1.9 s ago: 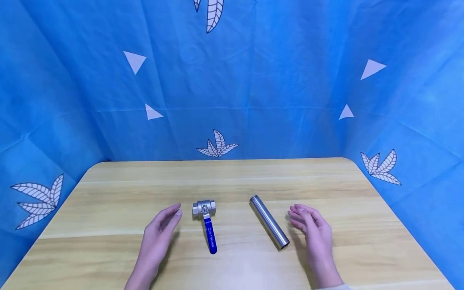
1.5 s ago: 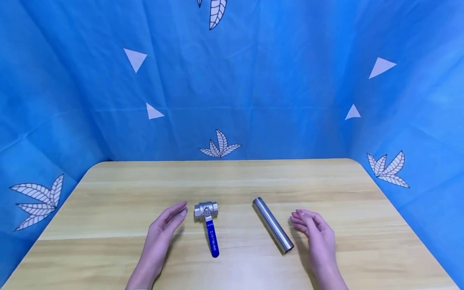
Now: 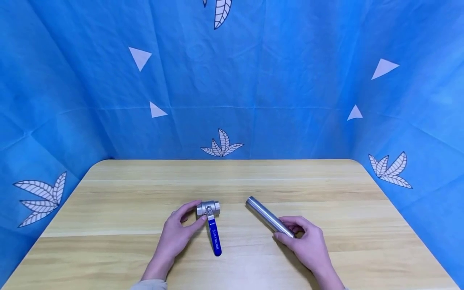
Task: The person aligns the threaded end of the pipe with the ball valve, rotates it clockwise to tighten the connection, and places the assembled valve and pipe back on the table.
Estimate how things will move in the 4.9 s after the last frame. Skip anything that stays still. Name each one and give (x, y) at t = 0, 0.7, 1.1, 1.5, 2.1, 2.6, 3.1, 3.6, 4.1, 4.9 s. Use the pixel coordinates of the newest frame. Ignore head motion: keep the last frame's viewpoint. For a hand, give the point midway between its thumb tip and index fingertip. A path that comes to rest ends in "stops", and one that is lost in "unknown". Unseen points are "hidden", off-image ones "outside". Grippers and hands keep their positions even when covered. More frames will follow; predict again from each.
threaded steel pipe: (270, 217) (257, 204) (257, 204) (257, 205) (257, 203) (256, 204) (253, 206) (252, 208) stops
right hand: (274, 229) (266, 213) (266, 215) (266, 215) (268, 213) (268, 210) (269, 206) stops

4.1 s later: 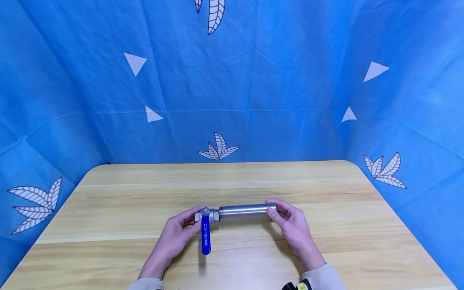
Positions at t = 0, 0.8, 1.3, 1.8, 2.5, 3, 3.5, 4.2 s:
threaded steel pipe: (248, 210) (246, 212) (245, 212) (243, 213) (244, 214) (243, 215) (243, 215) (243, 219)
right hand: (264, 207) (263, 208) (262, 210) (259, 210) (260, 209) (259, 210) (256, 216) (256, 222)

